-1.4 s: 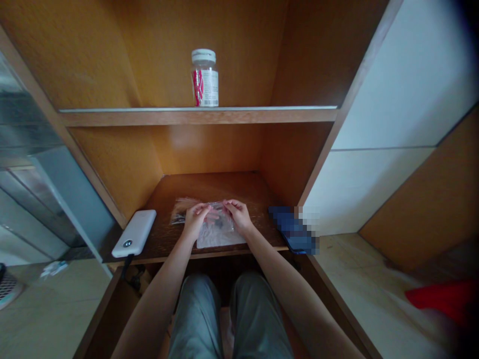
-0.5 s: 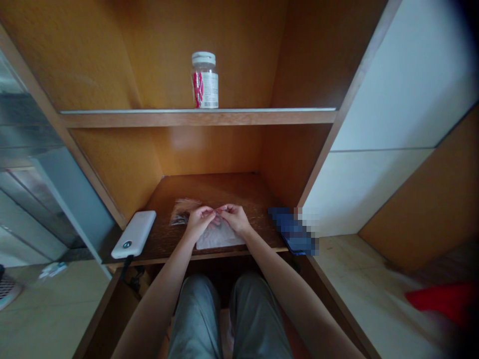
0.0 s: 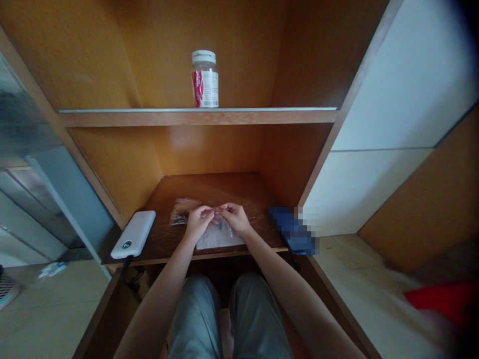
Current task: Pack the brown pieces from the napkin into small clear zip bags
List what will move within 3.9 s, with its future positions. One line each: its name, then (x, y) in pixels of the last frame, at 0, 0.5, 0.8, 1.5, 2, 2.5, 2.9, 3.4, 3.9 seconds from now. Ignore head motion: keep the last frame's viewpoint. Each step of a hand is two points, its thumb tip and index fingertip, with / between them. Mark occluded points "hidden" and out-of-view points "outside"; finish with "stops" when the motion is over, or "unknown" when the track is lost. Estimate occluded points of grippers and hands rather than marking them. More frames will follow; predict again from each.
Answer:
small clear zip bag: (216, 219) (218, 211) (234, 201) (244, 206) (247, 208) (250, 211) (253, 214) stops
left hand: (216, 212)/(215, 212) (211, 207)/(212, 208) (210, 206)/(211, 210) (214, 211)/(213, 221) (204, 226)/(206, 225) (198, 236)/(201, 234) (194, 238)/(198, 234) (192, 237)/(197, 233) (191, 220)/(192, 212)
right hand: (218, 209)/(219, 211) (223, 207)/(226, 201) (238, 198)/(243, 187) (245, 203)/(243, 194) (245, 207)/(242, 201) (245, 209)/(236, 199) (227, 221)/(216, 215) (239, 209)/(236, 203) (243, 203)/(239, 200)

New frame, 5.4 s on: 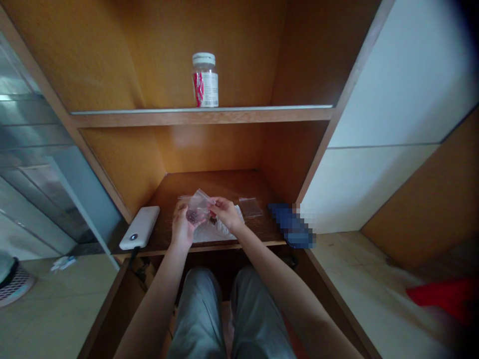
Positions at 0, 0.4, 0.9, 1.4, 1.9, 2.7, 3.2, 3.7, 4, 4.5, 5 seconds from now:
small clear zip bag: (198, 207) (197, 218) (197, 219) (197, 218) (197, 216) (197, 215) (196, 213) (193, 219) (192, 216) (189, 215) (183, 215)
left hand: (189, 207)/(192, 206) (194, 213)/(197, 213) (198, 213)/(198, 214) (196, 213)/(195, 217) (194, 214)/(194, 217) (187, 211)/(185, 204) (194, 215)/(195, 210) (203, 225)/(203, 208) (197, 225)/(200, 209) (191, 216)/(193, 207) (189, 216)/(188, 208)
right hand: (207, 204)/(206, 202) (203, 216)/(196, 210) (200, 216)/(197, 214) (202, 212)/(201, 217) (203, 211)/(197, 214) (203, 220)/(197, 220) (199, 207)/(201, 216) unknown

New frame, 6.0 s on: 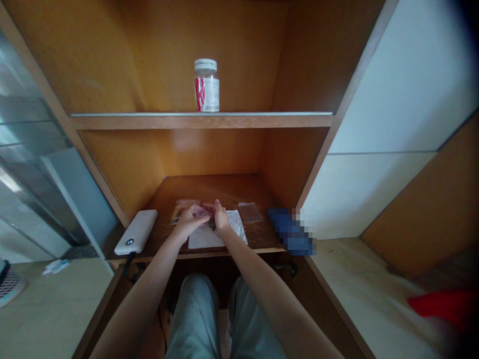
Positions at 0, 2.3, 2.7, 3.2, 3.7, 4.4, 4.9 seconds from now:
small clear zip bag: (202, 210) (206, 205) (200, 204) (207, 198) (214, 200) (215, 207) (213, 215)
left hand: (211, 216)/(206, 213) (212, 207)/(211, 205) (205, 200)/(206, 198) (201, 203)/(202, 198) (210, 208)/(206, 202) (209, 207)/(208, 207) (208, 206)/(209, 208)

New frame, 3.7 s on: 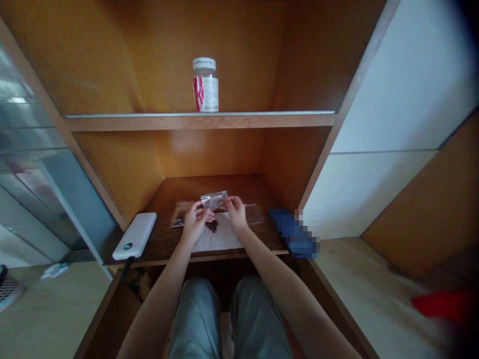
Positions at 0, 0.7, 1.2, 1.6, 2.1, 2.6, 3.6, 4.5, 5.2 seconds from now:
small clear zip bag: (215, 201) (215, 210) (214, 218) (214, 219) (213, 220) (213, 222) (214, 222) (229, 200) (249, 210)
left hand: (211, 211)/(207, 203) (209, 209)/(209, 209) (208, 208)/(209, 210) (207, 208)/(208, 210) (209, 209)/(209, 211) (211, 211)/(212, 212) (211, 211)/(211, 211) (203, 207)/(204, 207) (206, 210)/(207, 210)
right hand: (227, 199)/(227, 202) (224, 202)/(223, 202) (221, 204)/(221, 210) (222, 205)/(221, 210) (220, 207)/(218, 210) (217, 210)/(215, 211) (216, 210)/(216, 211) (235, 196)/(234, 195) (254, 210)/(248, 206)

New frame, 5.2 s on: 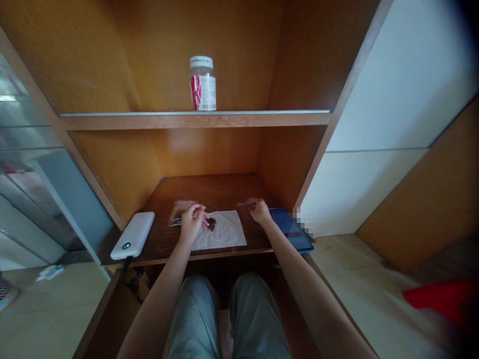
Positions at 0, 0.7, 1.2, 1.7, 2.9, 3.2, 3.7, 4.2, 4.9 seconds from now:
small clear zip bag: (179, 211) (179, 211) (179, 211) (185, 210) (191, 209) (193, 212) (192, 220) stops
left hand: (204, 209)/(205, 209) (203, 209)/(203, 208) (180, 201)/(180, 199) (188, 215)/(188, 212) (188, 212)/(184, 203) (193, 217)/(188, 206) (195, 216)/(195, 214) stops
right hand: (252, 208)/(246, 205) (243, 207)/(247, 203) (240, 212)/(245, 203) (241, 210)/(244, 204) (227, 204)/(223, 200) (206, 210)/(204, 210) (199, 220)/(194, 220) (199, 218)/(195, 220) (200, 215)/(198, 224)

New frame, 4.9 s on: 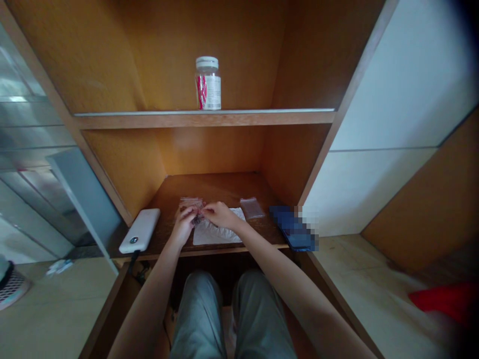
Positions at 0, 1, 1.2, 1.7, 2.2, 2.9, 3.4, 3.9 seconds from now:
left hand: (198, 212)/(198, 212) (196, 215)/(197, 217) (198, 214)/(199, 215) (194, 210)/(188, 197) (192, 210)/(189, 199) (206, 222)/(204, 203) (203, 218)/(202, 204) (197, 210)/(197, 203)
right hand: (204, 212)/(203, 220) (209, 206)/(210, 204) (207, 211)/(203, 208) (209, 206)/(209, 206) (207, 208)/(206, 212) (207, 218)/(199, 211) (205, 216)/(205, 222) (225, 192)/(218, 196)

